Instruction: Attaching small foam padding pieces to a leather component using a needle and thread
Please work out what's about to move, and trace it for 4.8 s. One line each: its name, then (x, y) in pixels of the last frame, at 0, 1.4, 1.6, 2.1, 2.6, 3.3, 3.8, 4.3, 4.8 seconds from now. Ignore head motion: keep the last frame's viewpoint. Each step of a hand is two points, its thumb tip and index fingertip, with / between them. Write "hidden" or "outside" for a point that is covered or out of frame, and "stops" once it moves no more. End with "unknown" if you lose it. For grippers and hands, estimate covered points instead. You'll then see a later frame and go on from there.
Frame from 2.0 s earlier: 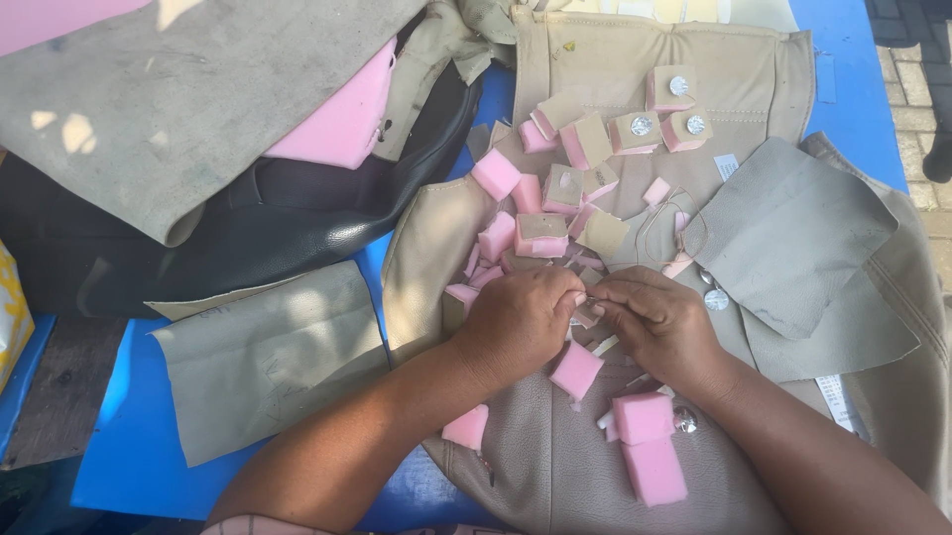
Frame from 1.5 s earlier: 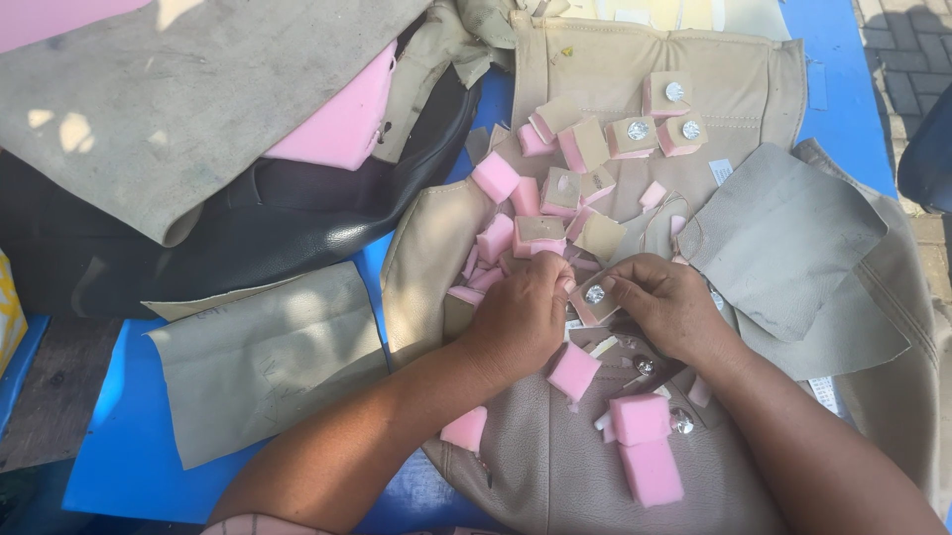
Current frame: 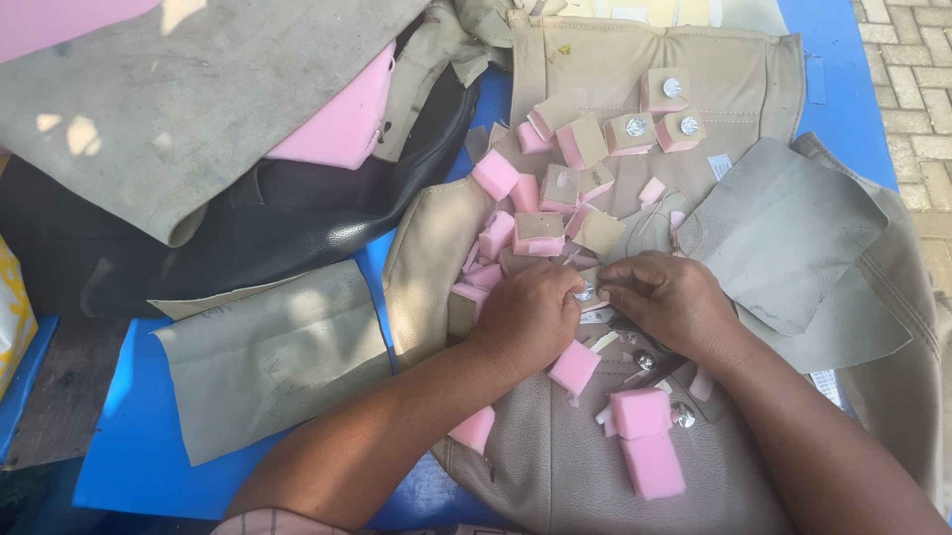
small tan leather square with crystal button: (588, 291) (590, 283) (589, 287) (589, 288) (585, 287) (582, 275) (580, 276) (578, 285) (573, 270)
left hand: (565, 292)/(574, 288) (566, 296)/(576, 270) (565, 289)/(576, 285) (573, 286)/(586, 259) (574, 295)/(580, 271) (565, 280)/(561, 258) (574, 279)/(586, 255) (575, 289)/(578, 272) (575, 278)/(574, 249)
right hand: (607, 285)/(604, 276) (604, 286)/(597, 271) (600, 288)/(592, 277) (589, 301)/(588, 275) (595, 299)/(594, 265) (585, 295)/(592, 295) (585, 292)/(592, 293) (586, 298)/(591, 302) (594, 298)/(596, 305)

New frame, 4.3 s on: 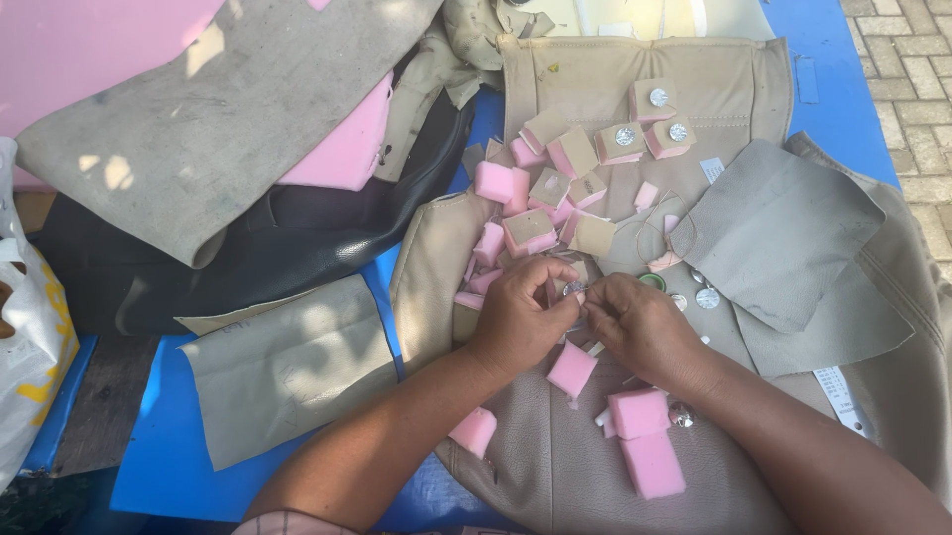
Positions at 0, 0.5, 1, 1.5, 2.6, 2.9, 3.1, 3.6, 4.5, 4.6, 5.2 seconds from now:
left hand: (570, 294)/(572, 277) (569, 283)/(566, 255) (577, 298)/(582, 261) (568, 293)/(578, 263) (565, 282)/(570, 265) (573, 291)/(586, 252) (571, 295)/(584, 266) (568, 295)/(569, 244) (577, 298)/(581, 247) stops
right hand: (584, 302)/(590, 307) (592, 302)/(595, 309) (595, 291)/(591, 288) (598, 282)/(587, 273) (590, 291)/(596, 289) (597, 300)/(609, 292) (595, 310)/(605, 302) (602, 300)/(592, 295) (599, 287)/(596, 264) (599, 288)/(593, 275) (593, 294)/(594, 273)

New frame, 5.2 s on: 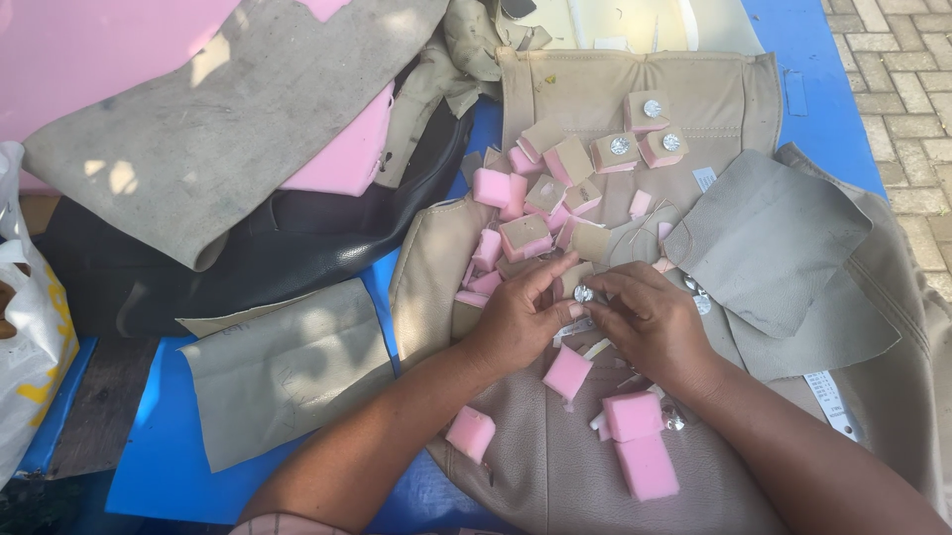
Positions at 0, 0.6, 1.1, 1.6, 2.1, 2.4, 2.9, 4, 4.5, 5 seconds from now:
small tan leather square with crystal button: (579, 285) (572, 291) (564, 283) (565, 292) (570, 291) (575, 290) (574, 289) (559, 286) (568, 303) (576, 301)
left hand: (577, 300)/(576, 249) (561, 292)/(567, 262) (562, 289)/(558, 265) (565, 295)/(572, 267) (571, 289)/(572, 276) (572, 309)/(582, 261) (560, 304)/(573, 265) (554, 291)/(549, 269) (563, 292)/(580, 278) (554, 309)/(568, 244)
right hand: (588, 298)/(589, 277) (601, 291)/(604, 269) (586, 302)/(584, 304) (585, 306)/(585, 301) (574, 309)/(570, 306) (583, 299)/(584, 296) (575, 298)/(580, 295) (582, 296)/(582, 291) (577, 303)/(577, 302) (591, 292)/(589, 287)

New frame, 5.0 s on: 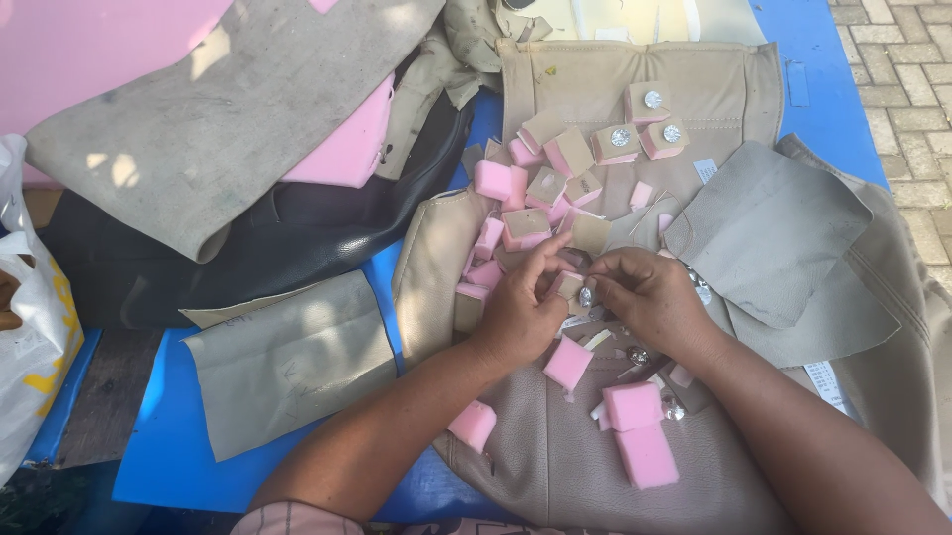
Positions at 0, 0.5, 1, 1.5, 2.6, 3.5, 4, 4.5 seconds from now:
small tan leather square with crystal button: (576, 291) (575, 286) (573, 296) (574, 306) (565, 274) (571, 276) (567, 288) (576, 295)
left hand: (554, 299)/(567, 235) (564, 279)/(571, 265) (568, 297)/(571, 282) (569, 288)/(571, 284) (552, 270)/(556, 261) (550, 263)/(552, 255) (561, 273)/(565, 267) (567, 286)/(567, 280)
right hand: (591, 282)/(589, 278) (594, 270)/(594, 267) (589, 289)/(583, 279) (585, 279)/(581, 273) (556, 303)/(548, 283) (592, 282)/(586, 280) (572, 284)/(572, 286) (577, 285)/(577, 288)

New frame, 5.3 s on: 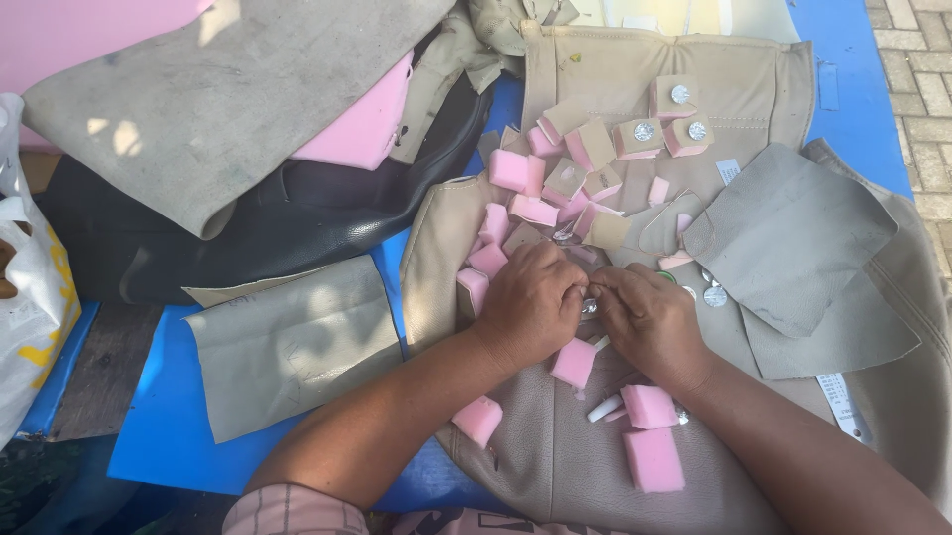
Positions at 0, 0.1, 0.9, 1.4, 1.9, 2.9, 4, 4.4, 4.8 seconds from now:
small tan leather square with crystal button: (589, 305) (588, 303) (596, 300) (594, 284) (596, 276) (597, 285) (582, 271) (592, 293) (584, 286)
left hand: (572, 285)/(578, 289) (572, 285)/(577, 287) (582, 277)/(580, 289) (561, 284)/(560, 294) (571, 289)/(575, 256) (595, 302)/(609, 251) (582, 267)/(574, 271) (590, 274)/(605, 253) (589, 290)/(598, 252)
right hand: (594, 279)/(593, 280) (591, 280)/(593, 282) (604, 276)/(596, 280) (636, 270)/(628, 268) (620, 269)/(617, 251) (596, 290)/(596, 278) (614, 283)/(616, 286) (621, 262)/(619, 259) (623, 257)/(623, 256)

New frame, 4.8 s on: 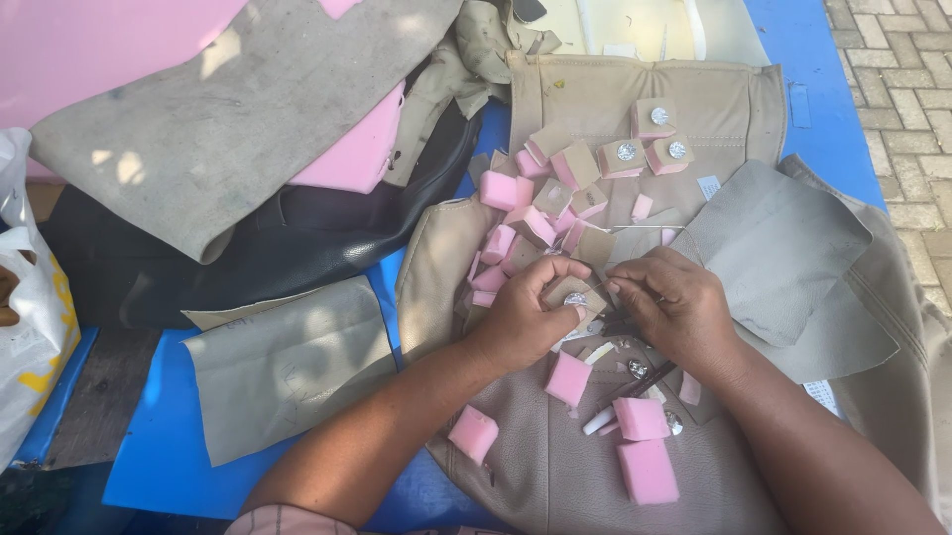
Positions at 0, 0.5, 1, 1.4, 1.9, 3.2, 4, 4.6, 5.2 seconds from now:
small tan leather square with crystal button: (574, 302) (582, 301) (568, 279) (572, 286) (571, 288) (567, 286) (571, 303) (566, 315) (569, 304)
left hand: (579, 306)/(586, 268) (578, 322)/(587, 304) (564, 282)/(570, 277) (566, 283)/(568, 283) (564, 296)/(568, 296) (565, 296)/(562, 297) (563, 297)/(566, 299) (569, 309)/(566, 308) (551, 297)/(546, 296)
right hand: (610, 273)/(610, 272) (606, 278)/(609, 278) (623, 276)/(635, 255) (588, 296)/(596, 295) (581, 294)/(585, 291) (570, 299)/(571, 296) (579, 298)/(580, 297) (584, 308)/(580, 313) (589, 302)/(589, 300)

